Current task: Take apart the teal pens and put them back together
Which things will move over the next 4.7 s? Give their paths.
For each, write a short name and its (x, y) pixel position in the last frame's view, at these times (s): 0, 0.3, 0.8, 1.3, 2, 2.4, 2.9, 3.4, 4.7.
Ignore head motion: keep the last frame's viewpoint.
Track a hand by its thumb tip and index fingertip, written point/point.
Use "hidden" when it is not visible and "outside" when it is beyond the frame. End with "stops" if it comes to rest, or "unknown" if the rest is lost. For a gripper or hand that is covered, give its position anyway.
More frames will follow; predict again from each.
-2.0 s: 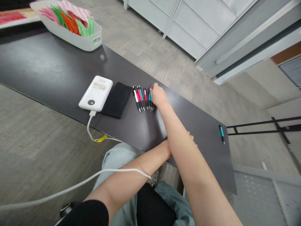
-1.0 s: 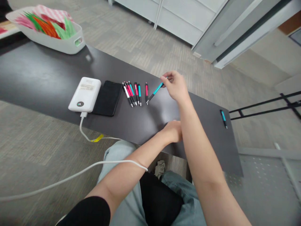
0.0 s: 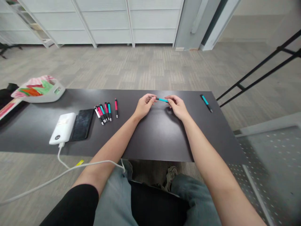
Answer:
teal pen barrel: (164, 100) (163, 102) (162, 103) (165, 103) (167, 102) (173, 100) (172, 101) (171, 102) (159, 102)
black pen grip section: (157, 99) (158, 100) (156, 102) (156, 103) (158, 102) (164, 99) (163, 101) (162, 101) (154, 96)
left hand: (156, 97)/(155, 98) (155, 98)/(154, 102) (156, 99)/(148, 106) (155, 99)/(149, 108) (155, 97)/(148, 108) (153, 105)/(153, 103) (153, 106)/(152, 104) (149, 107)/(153, 105) (159, 97)/(157, 98)
right hand: (165, 99)/(164, 100) (162, 101)/(160, 106) (161, 103)/(161, 107) (162, 104)/(160, 105) (162, 104)/(160, 104) (167, 101)/(167, 101) (166, 103)/(167, 102) (165, 104)/(166, 103) (154, 103)/(156, 106)

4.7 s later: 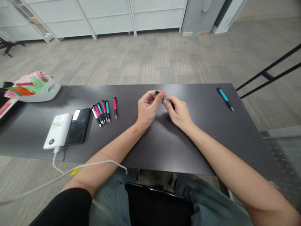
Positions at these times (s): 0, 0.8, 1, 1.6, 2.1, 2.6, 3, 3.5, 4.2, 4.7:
teal pen barrel: (165, 99) (165, 100) (168, 101) (170, 103) (180, 100) (181, 99) (181, 99) (176, 100) (183, 97) (182, 97)
black pen grip section: (158, 93) (160, 96) (160, 97) (157, 97) (153, 95) (160, 104) stops
white ink refill: hidden hidden hidden (164, 100) (168, 92) (169, 91) (169, 92) (165, 96) (172, 90) (171, 89)
small metal spring: hidden hidden hidden hidden (166, 91) (168, 90) (167, 91) (163, 95) (160, 94) hidden
left hand: (165, 94)/(162, 95) (166, 94)/(158, 98) (167, 94)/(157, 98) (164, 92)/(156, 98) (154, 85)/(148, 88) (163, 106)/(161, 97) (164, 109)/(163, 102) (164, 101)/(160, 91) (162, 93)/(157, 96) (168, 104)/(166, 99)
right hand: (159, 102)/(160, 105) (164, 99)/(162, 104) (161, 103)/(163, 104) (160, 105)/(164, 101) (167, 96)/(170, 98) (169, 94)/(171, 97) (168, 94)/(171, 97) (165, 99)/(168, 101) (171, 92)/(174, 95) (171, 91)/(173, 95)

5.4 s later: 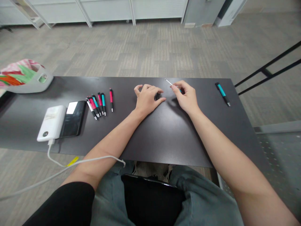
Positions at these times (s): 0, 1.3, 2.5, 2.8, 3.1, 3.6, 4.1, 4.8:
teal pen barrel: (181, 90) hidden (177, 93) (177, 93) (178, 90) (173, 97) (173, 95) (177, 93)
white ink refill: (170, 83) (169, 99) (165, 97) (165, 97) (165, 97) (165, 97) (165, 97) (170, 102)
left hand: (163, 98)/(163, 95) (166, 102)/(168, 106) (160, 96)/(161, 97) (157, 92)/(157, 94) (157, 91)/(157, 91) (157, 102)/(153, 92) (158, 102)/(157, 91) (170, 114)/(168, 112)
right hand: (169, 85)/(171, 89) (175, 77)/(172, 82) (173, 96)/(174, 94) (173, 97)/(175, 94) (174, 93)/(173, 91) (168, 101)/(170, 98) (169, 102)/(169, 90) (176, 93)/(180, 95)

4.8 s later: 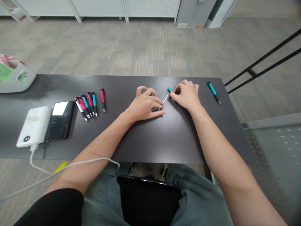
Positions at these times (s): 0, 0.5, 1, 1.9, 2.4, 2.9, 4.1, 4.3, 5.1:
teal pen barrel: (171, 92) (177, 77) (176, 80) (166, 90) (160, 92) (160, 92) (154, 90) (151, 86) (151, 95)
white ink refill: (164, 101) (167, 105) (166, 90) (155, 88) (150, 85) (150, 84) (147, 76) (154, 74) (161, 88)
small metal spring: (155, 96) (155, 96) (155, 96) (155, 96) (155, 96) (155, 96) (155, 96) (158, 93) (169, 83)
left hand: (164, 113)/(162, 111) (158, 109)/(157, 109) (154, 92)/(155, 93) (153, 87)/(151, 87) (157, 86)/(152, 90) (156, 84)/(152, 88) (156, 87)/(151, 85) (157, 86)/(150, 86) (156, 96)/(155, 94)
right hand: (170, 92)/(174, 94) (173, 77)/(176, 79) (170, 80)/(172, 80) (162, 92)/(161, 92) (157, 95)/(157, 93) (157, 95)/(156, 93) (158, 89)/(157, 91) (156, 96)/(155, 94) (166, 82)/(174, 82)

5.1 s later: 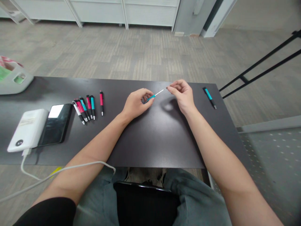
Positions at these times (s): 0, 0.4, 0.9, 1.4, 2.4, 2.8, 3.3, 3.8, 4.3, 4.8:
teal pen barrel: (150, 99) (150, 99) (151, 98) (150, 98) (149, 91) (144, 86) (144, 88) (147, 96) stops
black pen grip section: (149, 100) (149, 100) (149, 100) (149, 100) (149, 100) (149, 98) (154, 93) (168, 84) (165, 88) (169, 85)
white ink refill: (159, 92) (160, 93) (161, 93) (160, 93) (154, 83) (145, 76) (147, 79) (158, 90) stops
small metal spring: (167, 88) (166, 90) (166, 89) (167, 89) (156, 80) (145, 73) (148, 76) (160, 88) stops
left hand: (155, 100)/(153, 98) (155, 100)/(154, 99) (155, 100)/(154, 98) (156, 100)/(154, 98) (150, 93)/(149, 91) (145, 89)/(143, 83) (145, 90)/(144, 86) (149, 96)/(152, 94) stops
right hand: (164, 87)/(172, 87) (162, 90)/(170, 88) (163, 89)/(170, 88) (165, 88)/(171, 87) (152, 101)/(156, 91) (148, 103)/(148, 94) (151, 99)/(152, 91) (169, 85)/(172, 82) (165, 88)/(170, 84) (169, 87)/(174, 81)

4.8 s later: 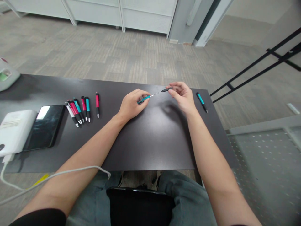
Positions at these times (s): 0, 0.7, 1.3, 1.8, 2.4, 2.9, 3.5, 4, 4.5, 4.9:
black pen grip section: (166, 90) (169, 94) (169, 97) (173, 86) (169, 90) (165, 93) (175, 88) (166, 93) (160, 96) (158, 99)
right hand: (166, 91)/(170, 86) (164, 99)/(169, 89) (161, 104)/(169, 94) (172, 87)/(178, 84) (169, 90)/(172, 87) (164, 93)/(168, 89) (173, 88)/(178, 85) (165, 94)/(170, 88) (159, 97)/(164, 93) (157, 98)/(163, 99)

